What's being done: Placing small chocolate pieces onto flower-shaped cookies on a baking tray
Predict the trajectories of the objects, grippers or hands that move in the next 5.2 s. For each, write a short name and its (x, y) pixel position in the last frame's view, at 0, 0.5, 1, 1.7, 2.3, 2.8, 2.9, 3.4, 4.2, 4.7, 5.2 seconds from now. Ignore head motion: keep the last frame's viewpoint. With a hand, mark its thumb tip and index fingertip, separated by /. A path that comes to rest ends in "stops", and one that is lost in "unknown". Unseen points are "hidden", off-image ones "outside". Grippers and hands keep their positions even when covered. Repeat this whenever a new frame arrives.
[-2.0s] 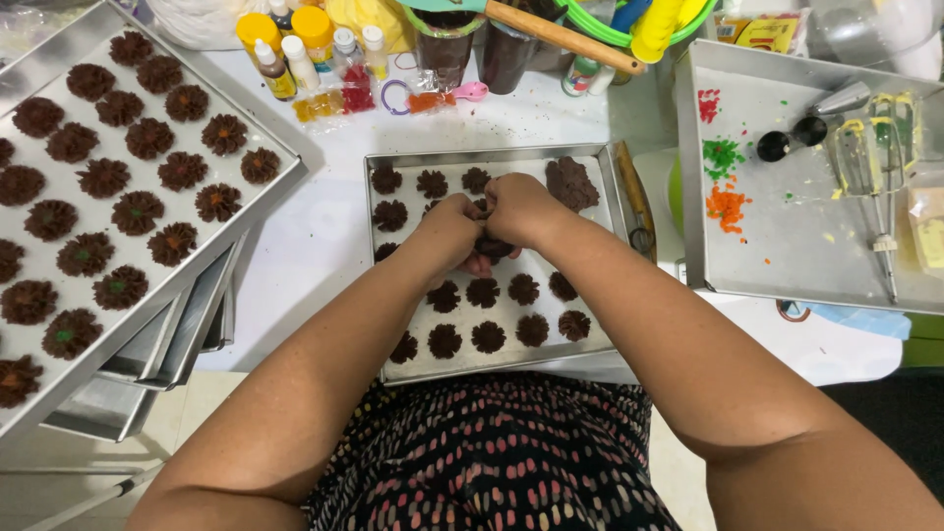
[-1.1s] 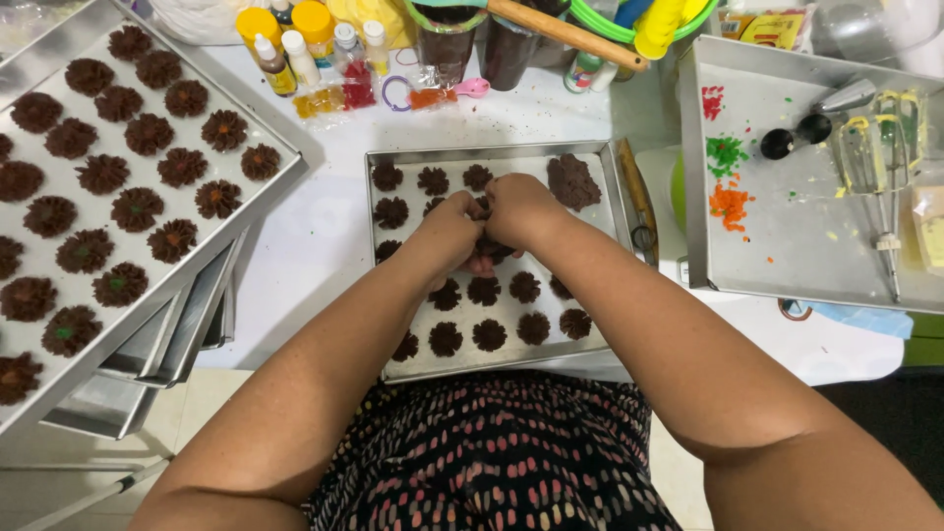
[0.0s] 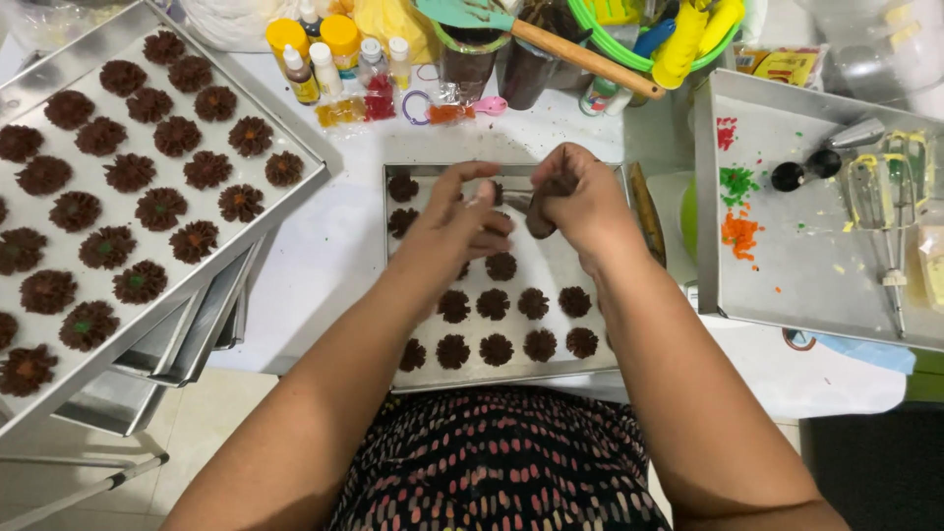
metal piping nozzle: (531, 207) (502, 222) (470, 206) (374, 196) (379, 197) (380, 195) (379, 196) (382, 195) (382, 195) (382, 195) (394, 192)
lump of chocolate dough: (586, 200) (586, 200) (586, 200) (574, 197) (575, 210) (584, 211) (608, 205) (561, 236) (596, 206) stops
left hand: (488, 186)/(497, 175) (493, 202)/(512, 222) (452, 167)/(480, 188) (339, 170)/(373, 172) (344, 171)/(378, 174) (346, 170)/(379, 173) (347, 169)/(379, 173) (348, 168)/(381, 173) (351, 167)/(383, 172) (349, 167)/(382, 171) (372, 162)/(395, 171)
right hand: (544, 210)/(533, 190) (493, 216)/(494, 183) (502, 208)/(511, 164) (571, 216)/(580, 177) (577, 226)/(578, 195) (581, 224)/(586, 195) (607, 211)/(612, 187) (573, 245)/(582, 212) (597, 228)/(619, 194) (607, 236)/(605, 210) (612, 236)/(617, 212)

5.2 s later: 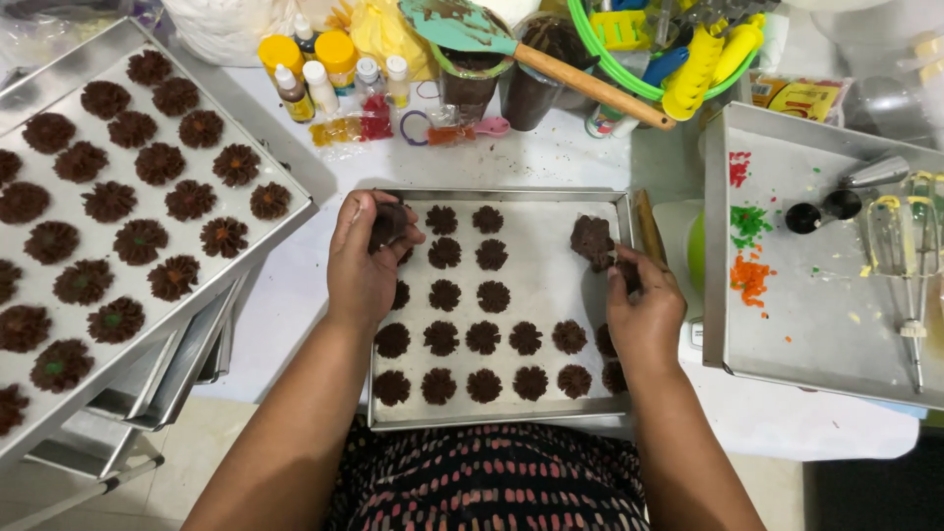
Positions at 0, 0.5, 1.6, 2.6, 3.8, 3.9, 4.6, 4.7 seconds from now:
metal piping nozzle: (388, 226) (384, 225) (566, 270) (568, 258) stops
left hand: (364, 196)/(389, 203) (364, 195)/(387, 205) (558, 237)/(586, 242) (552, 214)/(590, 229) (542, 208)/(587, 237) (546, 205)/(591, 238) (555, 223)/(591, 242) (556, 224)/(591, 239)
right hand: (615, 271)/(622, 247) (597, 280)/(612, 263) (588, 279)/(588, 263) (599, 288)/(569, 264) (572, 277)/(569, 255) (572, 276)/(583, 247) (585, 271)/(574, 248) (579, 279)/(602, 238)

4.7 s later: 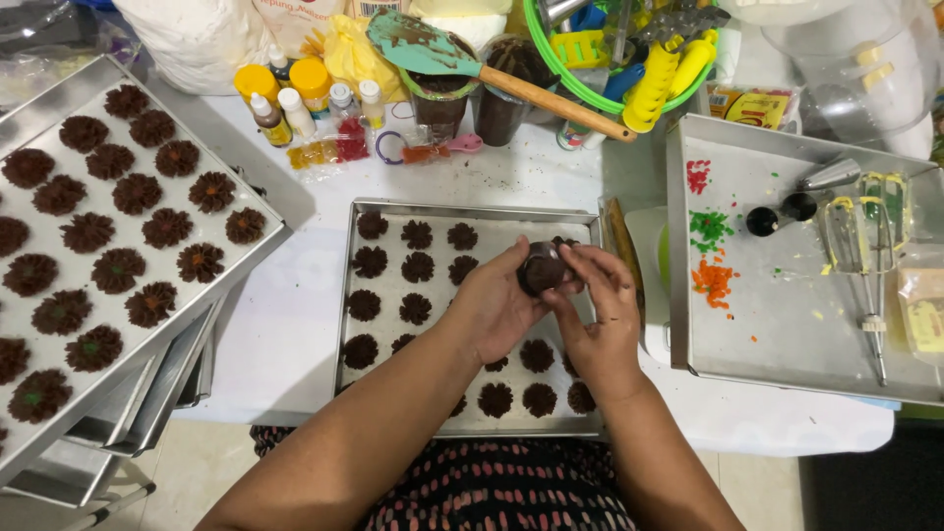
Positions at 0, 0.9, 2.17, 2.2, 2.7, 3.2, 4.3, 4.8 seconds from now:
metal piping nozzle: (541, 270) (533, 263) (519, 248) (518, 245) (517, 207) (515, 214) (519, 221) (519, 220)
left hand: (527, 235)/(562, 249) (519, 237)/(544, 240) (509, 209)/(522, 220) (509, 206)/(525, 222) (519, 181)/(529, 184) (521, 192)/(520, 195) (523, 213)/(520, 212) (521, 212)/(518, 207)
right hand: (550, 288)/(569, 248) (562, 292)/(527, 265) (527, 268)/(538, 215) (523, 266)/(531, 215) (522, 204)/(540, 185) (517, 205)/(529, 197) (518, 224)/(526, 219) (515, 223)/(523, 218)

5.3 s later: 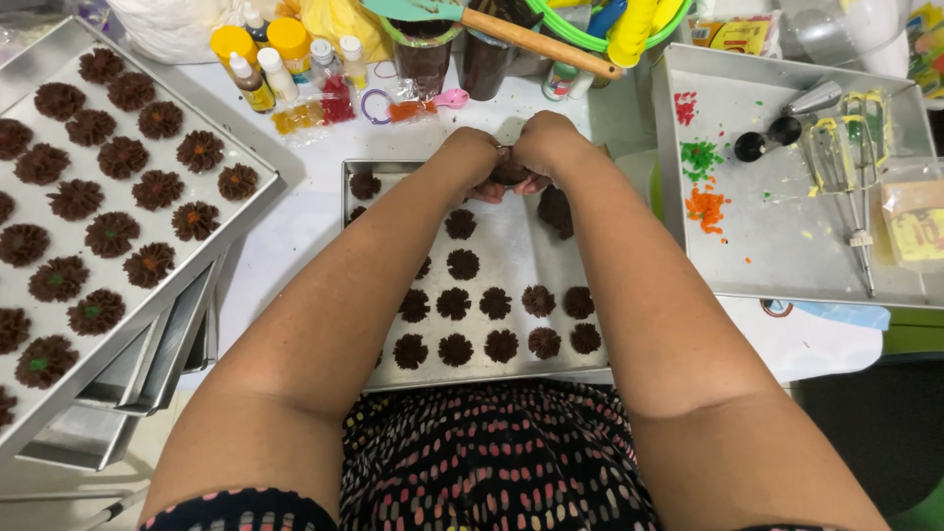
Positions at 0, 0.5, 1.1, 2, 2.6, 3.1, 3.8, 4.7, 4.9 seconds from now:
metal piping nozzle: (509, 168) (508, 170) (507, 170) (505, 172) (506, 174) (506, 167) (554, 183) (549, 309) (553, 310)
left hand: (507, 156)/(506, 160) (507, 155)/(505, 159) (502, 156)/(505, 159) (506, 152)/(508, 181) (505, 154)/(510, 184) (505, 131)/(496, 144) (407, 169)/(421, 152) (398, 150)/(391, 146) (447, 161)/(440, 162)
right hand: (510, 180)/(516, 175) (515, 170)/(515, 173) (512, 171)/(513, 173) (512, 171)/(513, 170) (517, 169)/(515, 167) (523, 165)/(521, 159) (565, 179)/(556, 179) (570, 314)/(550, 289) (579, 328)/(557, 296)

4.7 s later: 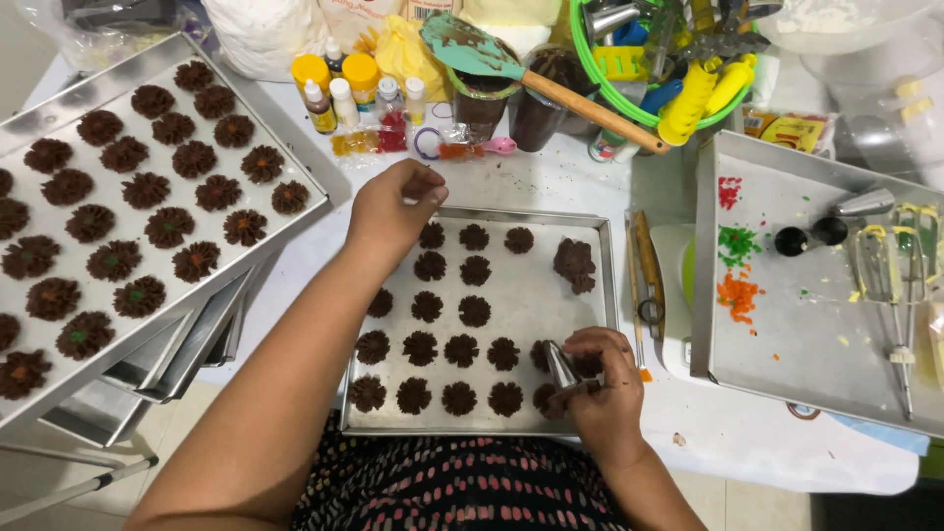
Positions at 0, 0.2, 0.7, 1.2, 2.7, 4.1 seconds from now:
metal piping nozzle: (563, 372) (567, 373) (593, 385) (587, 366) (598, 265) (572, 267)
lump of chocolate dough: (574, 264) (574, 264) (577, 263) (580, 263) (572, 240) (572, 240)
left hand: (443, 192)/(437, 187) (488, 211)/(480, 211) (568, 274)/(570, 277) (574, 273)/(576, 249) (537, 219)/(564, 235) (577, 208)/(571, 230)
right hand: (584, 381)/(568, 353) (592, 397)/(573, 361) (602, 411)/(597, 372) (602, 395)/(592, 351) (580, 262)/(595, 222) (555, 284)/(562, 267)

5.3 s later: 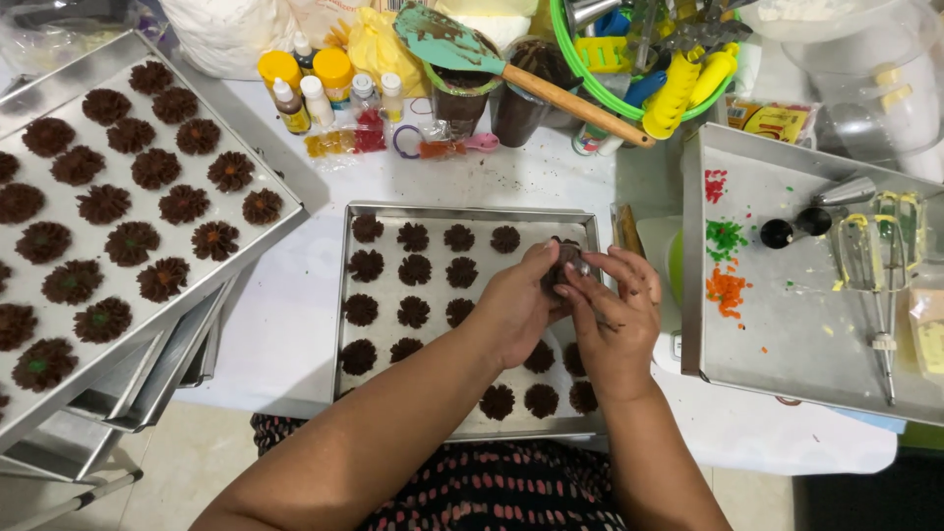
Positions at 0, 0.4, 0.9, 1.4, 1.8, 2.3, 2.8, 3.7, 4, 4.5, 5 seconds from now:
metal piping nozzle: (562, 274) (559, 284) (559, 286) (565, 285) (561, 266) (568, 275) (556, 267) (550, 284) (535, 285) (520, 234) (510, 254)
left hand: (554, 244)/(572, 251) (556, 248)/(572, 265) (565, 243)/(563, 249) (569, 243)/(558, 246) (580, 289)/(599, 289) (586, 305)/(603, 299) (536, 240)/(563, 236) (544, 252)/(560, 261) (535, 249)/(550, 255) (531, 222)/(540, 220) (506, 202)/(530, 242)
right hand: (560, 281)/(568, 265) (564, 302)/(568, 260) (566, 290)/(569, 272) (557, 291)/(580, 266) (574, 294)/(596, 279) (583, 297)/(603, 288) (586, 285)/(593, 248) (547, 288)/(563, 281) (547, 276)/(559, 259) (529, 236)/(543, 212) (517, 262)/(512, 237)

